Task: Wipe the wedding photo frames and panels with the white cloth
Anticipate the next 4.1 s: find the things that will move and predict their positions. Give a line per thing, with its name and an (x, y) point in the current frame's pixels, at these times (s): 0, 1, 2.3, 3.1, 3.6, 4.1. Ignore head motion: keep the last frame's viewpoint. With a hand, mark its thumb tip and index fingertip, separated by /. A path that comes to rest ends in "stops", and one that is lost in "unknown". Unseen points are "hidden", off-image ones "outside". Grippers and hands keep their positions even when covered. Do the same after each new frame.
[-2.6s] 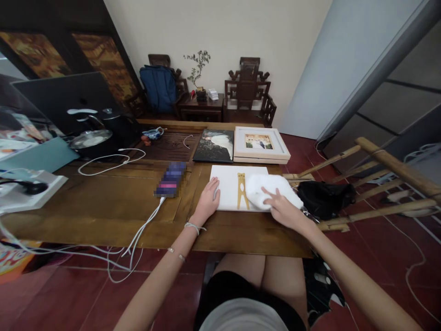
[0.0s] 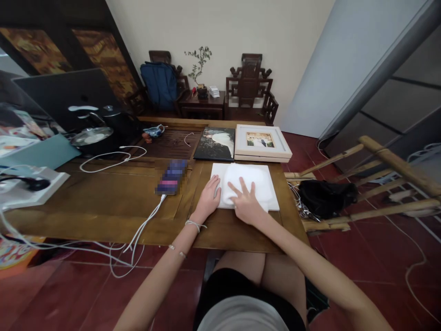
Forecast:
white cloth: (247, 186) (242, 203) (278, 205) (272, 188) (265, 178) (251, 201)
left hand: (220, 188)/(223, 180) (213, 181)/(216, 173) (221, 190)/(224, 181) stops
right hand: (237, 205)/(229, 201) (231, 223)/(224, 220) (282, 220)/(270, 221) (270, 198)/(262, 200) (263, 181)/(254, 178) (243, 225)/(234, 222)

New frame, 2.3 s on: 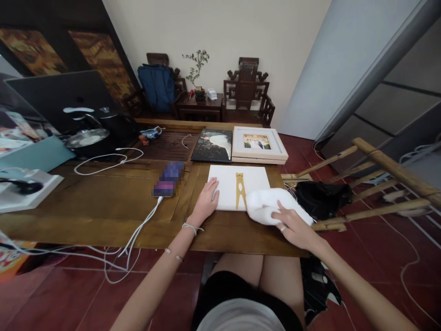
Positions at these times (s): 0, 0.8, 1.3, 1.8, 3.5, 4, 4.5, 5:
white cloth: (275, 206) (269, 189) (262, 179) (248, 202) (237, 204) (227, 170) (265, 174) (271, 191)
right hand: (279, 221)/(267, 222) (267, 200)/(259, 201) (260, 182)/(251, 179) (240, 226)/(231, 223) (227, 225)/(221, 222) (220, 171)/(213, 169) (264, 177)/(257, 177) (271, 196)/(261, 194)

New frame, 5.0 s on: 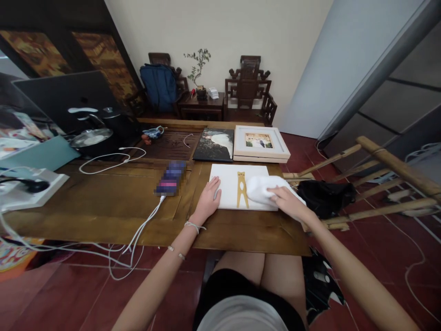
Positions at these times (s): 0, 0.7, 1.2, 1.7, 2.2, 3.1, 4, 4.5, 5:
white cloth: (272, 190) (272, 200) (249, 171) (247, 196) (232, 189) (275, 193) (290, 210) (279, 214) (273, 214)
white wedding photo panel with couple portrait: (242, 187) (242, 187) (242, 187) (242, 187) (242, 187) (240, 185) (264, 176) (241, 199) (239, 200)
left hand: (220, 190)/(223, 181) (220, 190)/(223, 181) (218, 188)/(222, 180) (219, 189)/(223, 181) (206, 180)/(210, 171) (213, 181)/(210, 173) (232, 213)/(228, 204) (229, 221)/(228, 213) (228, 218)/(225, 210)
right hand: (272, 195)/(263, 192) (273, 206)/(264, 208) (238, 183)/(230, 180) (245, 214)/(234, 214) (223, 209)/(216, 209) (270, 211)/(263, 211) (279, 191)/(279, 186) (265, 188)/(262, 189) (263, 191)/(261, 194)

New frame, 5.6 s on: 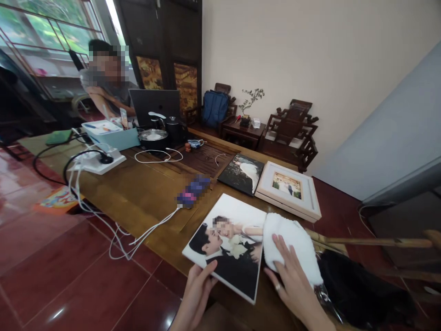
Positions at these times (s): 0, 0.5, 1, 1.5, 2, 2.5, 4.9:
white cloth: (289, 246) (284, 253) (284, 253) (284, 253) (284, 253) (284, 253) (344, 264)
white wedding photo panel with couple portrait: (227, 242) (217, 230) (215, 225) (219, 202) (230, 186) (238, 177) (240, 175)
dark wedding photo panel with bride in gown: (242, 174) (241, 172) (243, 173) (244, 169) (248, 166) (254, 157) hidden
left hand: (218, 258)/(219, 250) (207, 244)/(208, 240) (202, 237)/(204, 233) (212, 216)/(205, 207) (227, 192)/(223, 190) (237, 188)/(234, 188) unknown
right hand: (276, 268)/(274, 273) (242, 195)/(241, 190) (235, 188)/(234, 175) (243, 176)/(238, 166) (243, 174)/(240, 166) (267, 171)/(261, 159) (338, 269)/(363, 288)

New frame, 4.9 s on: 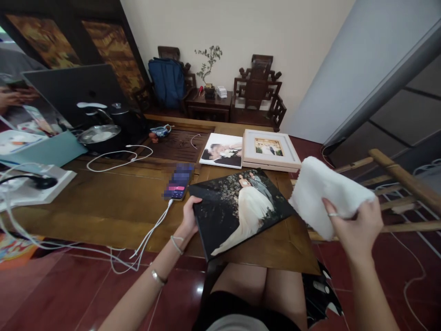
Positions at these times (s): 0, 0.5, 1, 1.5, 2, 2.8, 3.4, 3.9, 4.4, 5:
white cloth: (327, 195) (294, 197) (285, 206) (283, 203) (282, 202) (285, 215) (277, 182) (279, 198) (279, 200) (275, 179)
dark wedding photo panel with bride in gown: hidden (251, 205) (250, 198) (250, 192) (255, 195) stops
right hand: (323, 200)/(342, 206) (308, 220)/(301, 220) (283, 230)/(286, 233) (285, 226)/(277, 225) (293, 226)/(278, 220) (294, 238)/(275, 229) (283, 197)/(268, 186) (286, 218)/(269, 208) (285, 220)/(267, 211) (279, 196)/(264, 186)

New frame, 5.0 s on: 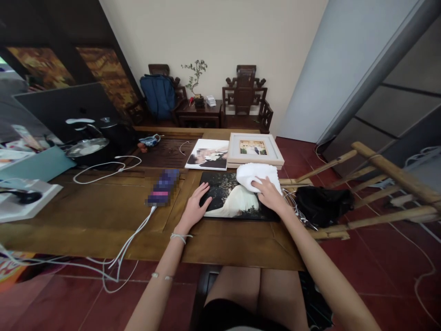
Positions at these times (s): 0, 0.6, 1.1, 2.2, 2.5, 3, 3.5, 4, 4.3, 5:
white cloth: (258, 177) (260, 191) (264, 196) (251, 216) (243, 181) (245, 204) (239, 172) (242, 216) (237, 189) (244, 198)
right hand: (264, 194)/(249, 186) (270, 209)/(254, 202) (272, 216)/(255, 209) (256, 238)/(240, 237) (242, 196)/(232, 188) (247, 220)/(232, 209) (231, 174)/(230, 173) (243, 235)/(226, 225) (234, 199)/(224, 191) (243, 210)/(232, 202)

